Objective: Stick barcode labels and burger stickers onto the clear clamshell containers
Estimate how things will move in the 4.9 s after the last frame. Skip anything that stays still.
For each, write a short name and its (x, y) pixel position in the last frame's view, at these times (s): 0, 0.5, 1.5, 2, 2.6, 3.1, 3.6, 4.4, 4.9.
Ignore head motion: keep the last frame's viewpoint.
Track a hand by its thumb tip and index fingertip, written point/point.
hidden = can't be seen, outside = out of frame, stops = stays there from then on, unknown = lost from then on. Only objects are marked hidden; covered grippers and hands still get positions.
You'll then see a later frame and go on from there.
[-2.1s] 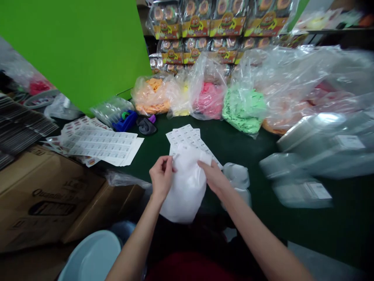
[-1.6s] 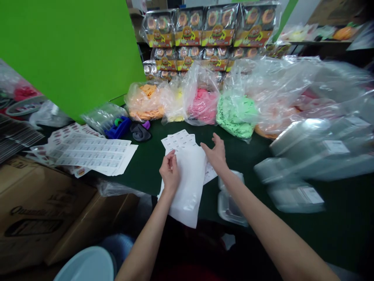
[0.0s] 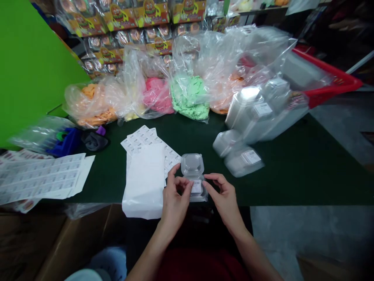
white label backing sheet: (144, 180) (144, 180) (144, 180) (144, 180) (144, 180) (144, 180) (144, 180) (149, 195) (150, 202)
clear clamshell container: (193, 176) (194, 175) (195, 177) (201, 175) (260, 150) (232, 150) (237, 152) stops
clear clamshell container: hidden hidden hidden (188, 178) (153, 149) (191, 177) (191, 178) (191, 182) (191, 182)
small white barcode label: (196, 187) (194, 186) (202, 185) (211, 189) (273, 167) (260, 160) (251, 156) stops
left hand: (191, 182)/(180, 165) (192, 185)/(189, 174) (178, 194)/(184, 178) (190, 187)/(194, 184) (156, 174)/(157, 173) (185, 188)/(186, 189) (180, 188)/(180, 188) (141, 199)/(136, 184) (135, 187)/(135, 179)
right hand: (204, 182)/(204, 178) (197, 184)/(199, 180) (190, 197)/(196, 176) (198, 202)/(203, 177) (254, 180)/(254, 159) (234, 157)/(242, 140) (192, 199)/(180, 183) (147, 172)/(145, 161) (147, 178)/(143, 172)

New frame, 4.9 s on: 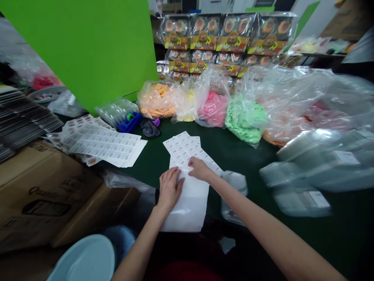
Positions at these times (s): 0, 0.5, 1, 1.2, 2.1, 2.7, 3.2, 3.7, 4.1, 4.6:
white label backing sheet: (187, 199) (187, 205) (188, 200) (191, 189) (182, 171) stops
clear clamshell container: (235, 197) (235, 197) (235, 197) (235, 197) (235, 197) (235, 197) (236, 193) (235, 193) (240, 195) (266, 195)
small white barcode label: hidden hidden (178, 170) (173, 161) (228, 185) (251, 205) (246, 203) (243, 204) (253, 210) (285, 215)
left hand: (181, 179)/(182, 172) (179, 183)/(182, 180) (174, 168)/(177, 169) (170, 162)/(171, 163) (219, 180)/(219, 184) (244, 199)/(224, 175) (243, 202)/(234, 186) (229, 201)/(227, 188) (234, 208)/(238, 194) (243, 202)/(242, 196)
right hand: (190, 175)/(188, 169) (183, 182)/(187, 183) (189, 175)/(190, 177) (195, 160)/(196, 158) (238, 190)/(234, 182) (262, 206)/(258, 203) (247, 204)/(248, 196) (249, 208)/(251, 194) (238, 211)/(249, 192) (266, 217)/(280, 190)

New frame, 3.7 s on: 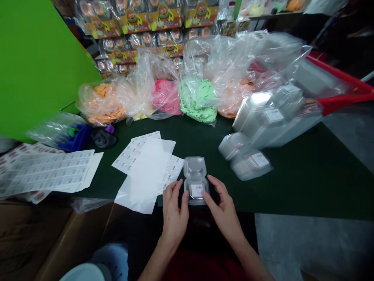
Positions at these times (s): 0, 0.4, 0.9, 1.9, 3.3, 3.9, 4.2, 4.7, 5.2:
white label backing sheet: (147, 175) (147, 175) (147, 175) (144, 163) hidden hidden hidden hidden hidden
full barcode label sheet: (131, 158) (131, 158) (131, 158) (131, 158) (131, 158) (149, 175) (146, 186) (146, 183) (148, 182)
clear clamshell container: (196, 180) (200, 181) (215, 175) (244, 155) stops
small white barcode label: (197, 190) (205, 194) (225, 191) hidden (260, 160) stops
left hand: (185, 192)/(183, 180) (187, 199)/(190, 183) (190, 191)/(192, 185) (113, 198)/(115, 190) unknown
right hand: (203, 192)/(206, 177) (194, 198)/(202, 176) (211, 198)/(220, 168) unknown

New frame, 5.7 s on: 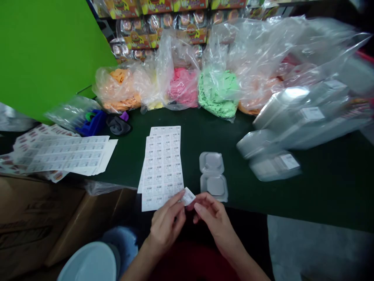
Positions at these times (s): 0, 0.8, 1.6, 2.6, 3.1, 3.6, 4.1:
clear clamshell container: (213, 175) (213, 175) (214, 174) (226, 173) (266, 152) (270, 153) (270, 153)
small white barcode label: (188, 197) (214, 184) (218, 184) (234, 185) (283, 159) (291, 160) (291, 160)
left hand: (179, 208)/(185, 204) (208, 180)/(203, 171) (215, 183)/(210, 166) (209, 189)/(214, 175) (202, 184)/(203, 172) (166, 181)/(170, 168) (174, 210)/(177, 209)
right hand: (193, 203)/(192, 206) (249, 188)/(245, 183) (221, 184)/(222, 176) (218, 193)/(229, 170) (272, 169)/(273, 145) (233, 227)/(223, 217) (180, 212)/(177, 212)

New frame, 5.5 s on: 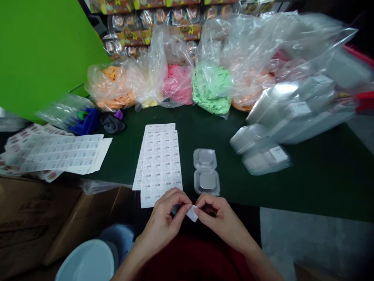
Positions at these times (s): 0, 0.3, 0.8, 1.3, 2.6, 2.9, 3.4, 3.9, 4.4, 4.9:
full barcode label sheet: (162, 167) (162, 167) (162, 167) (162, 167) (162, 167) (162, 167) (160, 167) (157, 174) stops
clear clamshell container: (206, 170) (206, 170) (208, 170) (206, 171) (261, 145) stops
small white barcode label: (192, 212) (205, 182) (210, 181) (208, 181) (279, 152) (274, 154) (280, 152) stops
small white barcode label: hidden hidden hidden hidden hidden hidden hidden hidden (173, 198) (188, 189)
left hand: (187, 202)/(190, 208) (199, 179)/(201, 183) (206, 176)/(196, 157) (192, 175)/(189, 164) (200, 176)/(202, 167) (197, 175)/(200, 167) (162, 190)/(167, 184) (171, 201)/(175, 199) (168, 194)/(171, 195) (176, 196)/(182, 192)
right hand: (194, 208)/(196, 212) (233, 186)/(228, 182) (222, 180)/(219, 178) (212, 182)/(214, 170) (266, 166)/(272, 143) (262, 161)/(264, 141) (177, 216)/(175, 205) (170, 206)/(165, 205) (170, 203)/(165, 207) (192, 193)/(190, 201)

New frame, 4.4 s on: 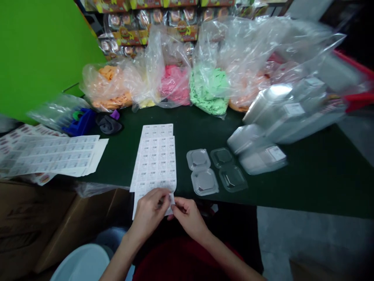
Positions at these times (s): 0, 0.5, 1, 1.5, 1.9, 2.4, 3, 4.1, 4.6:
clear clamshell container: (228, 169) (228, 169) (228, 169) (228, 169) (234, 172) (231, 175) (231, 175) (229, 174) (266, 143)
small white barcode label: (172, 199) (188, 190) (200, 196) (212, 191) (223, 191) (232, 186) (233, 187) (236, 184) (283, 151)
left hand: (167, 195)/(170, 196) (176, 197)/(181, 193) (189, 191)/(192, 194) (204, 186)/(206, 191) (219, 189)/(218, 193) (230, 182)/(217, 163) (230, 182)/(214, 161) (186, 179)/(183, 170) (172, 180)/(170, 172)
right hand: (169, 204)/(164, 208) (192, 194)/(189, 202) (202, 198)/(200, 200) (220, 193)/(215, 184) (234, 194)/(231, 177) (252, 204)/(246, 203) (241, 195)/(236, 186) (229, 192)/(239, 168) (272, 164)/(278, 142)

